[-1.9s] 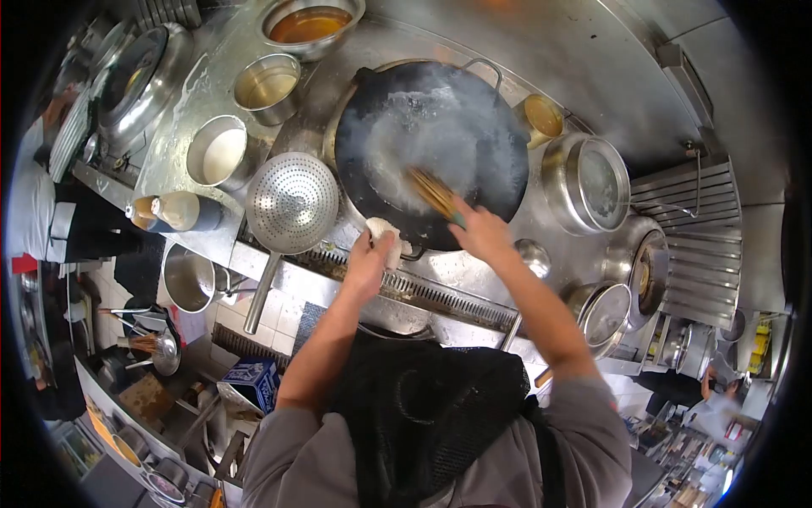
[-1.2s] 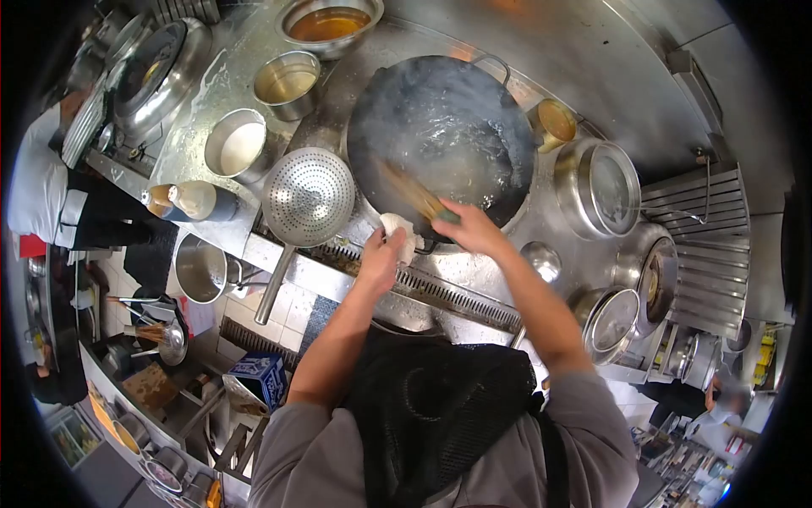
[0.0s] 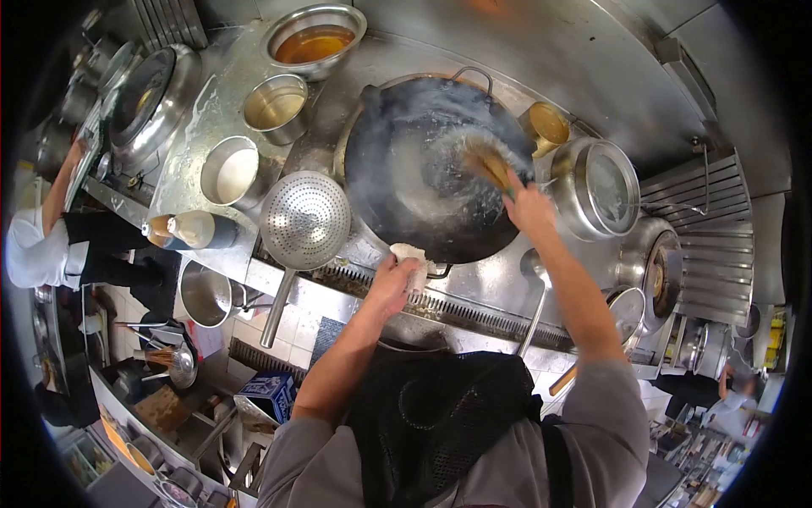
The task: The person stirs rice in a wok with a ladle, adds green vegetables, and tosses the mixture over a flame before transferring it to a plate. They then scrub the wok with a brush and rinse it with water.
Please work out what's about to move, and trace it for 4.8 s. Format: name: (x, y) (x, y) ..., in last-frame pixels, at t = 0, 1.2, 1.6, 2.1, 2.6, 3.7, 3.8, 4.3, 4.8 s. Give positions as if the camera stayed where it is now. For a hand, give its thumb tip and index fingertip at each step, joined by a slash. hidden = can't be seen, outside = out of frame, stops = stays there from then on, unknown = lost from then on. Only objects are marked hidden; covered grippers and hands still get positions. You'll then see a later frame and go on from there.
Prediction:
bamboo wok brush: (492, 169) (491, 212) (405, 165) (471, 189) (488, 161) (489, 220) (475, 188) (484, 156) (455, 243)
right hand: (503, 199)/(508, 170) (508, 234)/(510, 203) (414, 182)/(428, 165) (482, 214)/(487, 186) (491, 187)/(500, 160) (504, 234)/(501, 208) (488, 208)/(490, 184) (497, 183)/(500, 158) (477, 245)/(468, 223)

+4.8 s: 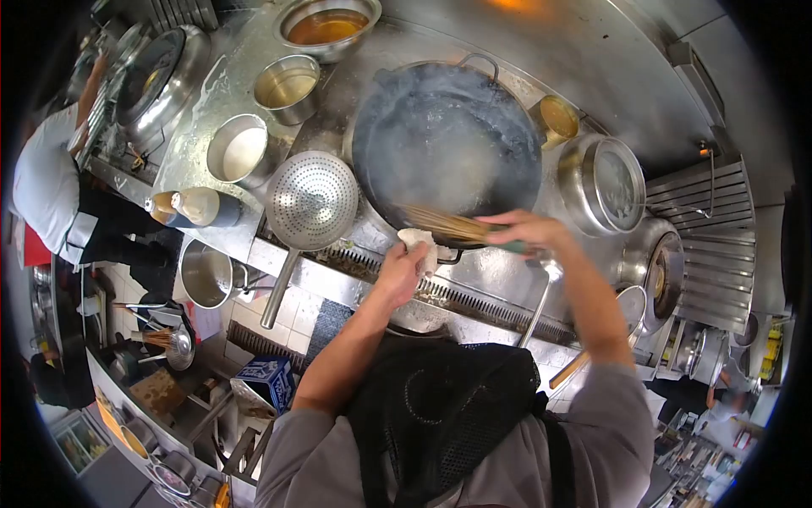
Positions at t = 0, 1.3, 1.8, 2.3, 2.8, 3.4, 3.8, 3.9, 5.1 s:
black wok: (447, 156) (449, 156) (447, 156) (448, 156) (452, 160) (454, 166) (442, 165) (443, 164) (470, 153)
bamboo wok brush: (463, 229) (499, 210) (499, 200) (412, 162) (545, 209) (519, 330) (529, 305) (535, 274) (573, 230)
white cloth: (420, 248) (431, 247) (426, 242) (430, 247) (445, 260) (459, 293) (470, 312) (475, 315) (459, 278)
left hand: (424, 240)/(428, 236) (422, 239)/(427, 236) (423, 240)/(428, 236) (423, 240)/(427, 235) (431, 235)/(433, 233) (432, 252)/(431, 246) (433, 270)/(433, 266) (436, 273)/(435, 269) (432, 246)/(422, 228)
right hand: (486, 231)/(476, 210) (511, 230)/(510, 204) (510, 225)/(513, 193) (425, 173)/(429, 162) (553, 240)/(560, 218) (501, 363)/(524, 348) (516, 341)/(533, 318) (524, 319)/(537, 292) (551, 266)/(580, 250)

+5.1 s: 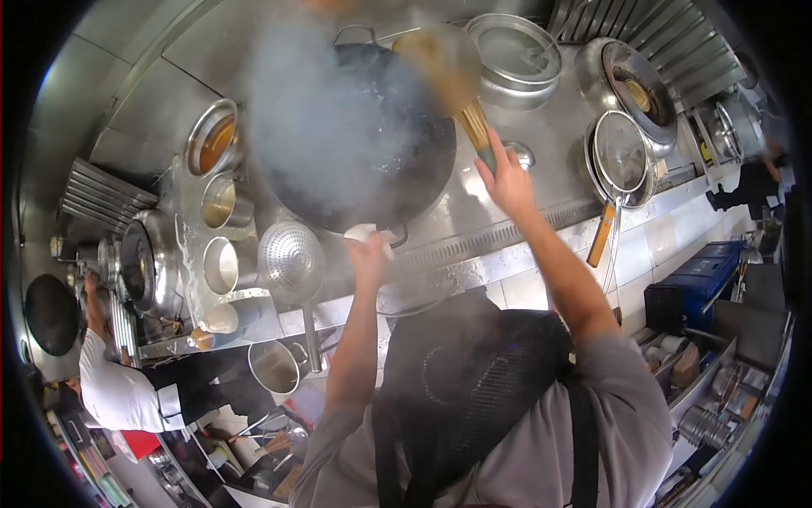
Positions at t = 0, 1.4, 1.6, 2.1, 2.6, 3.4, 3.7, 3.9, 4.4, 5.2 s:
bamboo wok brush: (472, 121) (480, 236) stops
white cloth: (368, 239) hidden hidden hidden (328, 305) stops
long steel ladle with wooden handle: (521, 157) (521, 157) (521, 157) (525, 210) (545, 110) (549, 120) (554, 84) (545, 90) (556, 107) (548, 84)
left hand: (375, 229)/(361, 221) (380, 257)/(365, 231) (467, 199)/(465, 184) (512, 194)/(503, 182) (465, 186)/(467, 175) (500, 110)/(492, 108) (524, 137)/(518, 134) (509, 154)/(505, 142) (410, 215)/(400, 219) (404, 209)/(395, 221)
right hand: (481, 164)/(491, 130) (488, 208)/(493, 178) (447, 242)/(426, 224) (536, 227)/(543, 199) (553, 122)/(556, 111) (559, 122)/(552, 120) (563, 101)/(568, 89) (549, 89)/(551, 88) (567, 108)/(558, 108) (549, 97)/(551, 82)

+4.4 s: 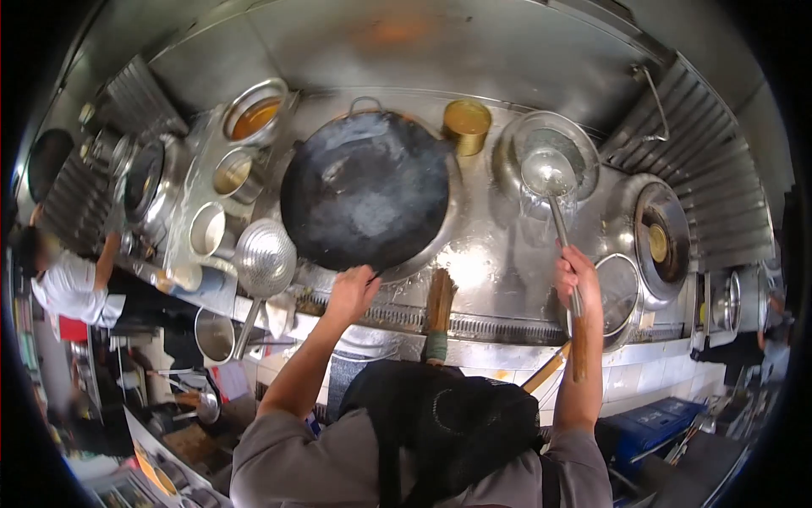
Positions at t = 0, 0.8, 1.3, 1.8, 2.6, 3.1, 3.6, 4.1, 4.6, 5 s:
bamboo wok brush: (439, 315) (439, 315) (439, 315) (439, 315) (439, 315) (439, 315) (439, 315) (439, 315) (472, 274) (463, 327)
white cloth: (280, 312) (280, 312) (280, 312) (280, 312) (280, 312) (280, 312) (280, 312) (279, 310) (259, 305) (247, 297)
long steel ladle with wooden handle: (562, 236) (568, 208) (571, 171) (563, 196) (557, 186) (574, 223) (471, 261) (450, 315) (317, 282) (317, 282)
left hand: (379, 277)/(369, 277) (377, 268)/(365, 276) (380, 265)/(368, 273) (380, 266)/(368, 273) (377, 267)/(367, 268) (389, 235)/(380, 236) (400, 200)/(403, 193) (279, 320)/(264, 305) (263, 303)/(263, 287) (244, 291)/(252, 277)
right hand: (568, 244)/(561, 240) (564, 222)/(573, 207) (566, 155)/(571, 159) (560, 201)/(565, 197) (554, 188)/(562, 183) (576, 223)/(574, 223) (487, 275)/(497, 248) (475, 325)/(489, 305) (450, 319)/(485, 291) (451, 363)/(483, 334)

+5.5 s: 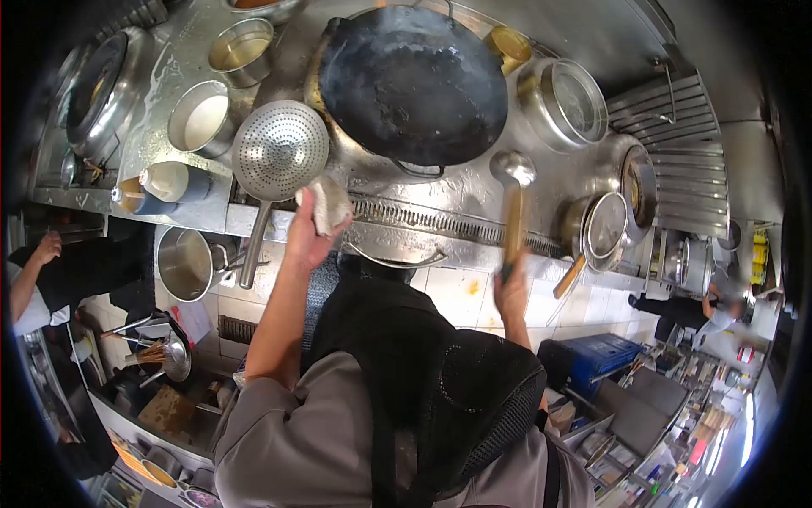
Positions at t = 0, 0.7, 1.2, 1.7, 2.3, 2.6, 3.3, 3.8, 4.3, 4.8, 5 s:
bamboo wok brush: (513, 235) (413, 101) (439, 52) (487, 71) (436, 148) (388, 123) (358, 87) (353, 89) (409, 137) (393, 113) (472, 101)
white cloth: (327, 203) (410, 180) (406, 189) (404, 186) (391, 177) (388, 171) (384, 170) (377, 166) (391, 178) stops
left hand: (306, 184)/(328, 180) (420, 169)/(411, 161) (411, 174)/(409, 166) (412, 171)/(409, 163) (395, 162)/(395, 157) (395, 158)/(388, 157) (393, 161)/(387, 156) (400, 165)/(382, 159) (399, 161)/(398, 159) (409, 166)/(407, 159) (409, 166)/(404, 160)
right hand: (506, 263)/(537, 247) (426, 121)/(432, 99) (444, 83)/(454, 61) (487, 104)/(497, 78) (478, 165)/(458, 135) (440, 141)/(419, 118) (381, 114)/(382, 96) (360, 80)/(361, 82) (436, 150)/(431, 125) (415, 135)/(416, 110) (480, 119)/(479, 96)

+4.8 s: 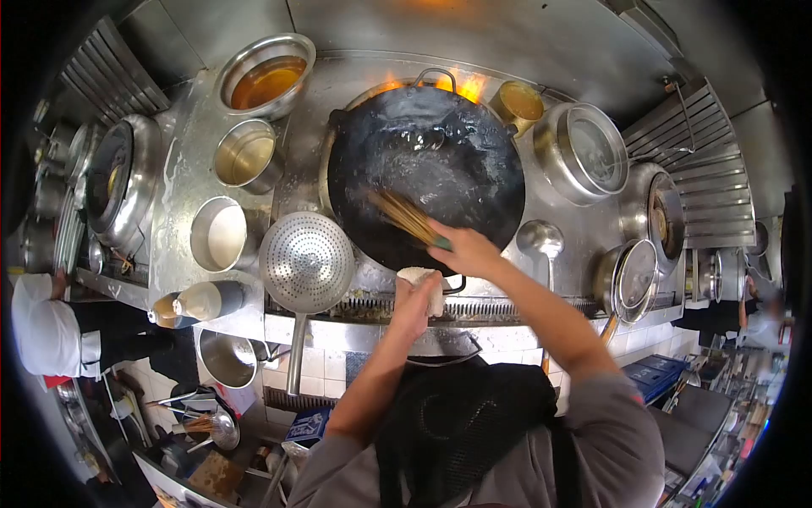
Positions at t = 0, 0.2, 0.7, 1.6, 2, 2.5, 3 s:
bamboo wok brush: (412, 220) (490, 188) (425, 257) (388, 167) (475, 186) (483, 154) (444, 253)
right hand: (437, 245)/(435, 214) (501, 210)/(497, 182) (467, 266)/(450, 238) (397, 194)/(407, 172) (480, 210)/(474, 182) (487, 192)/(491, 158) (475, 268)/(463, 237)

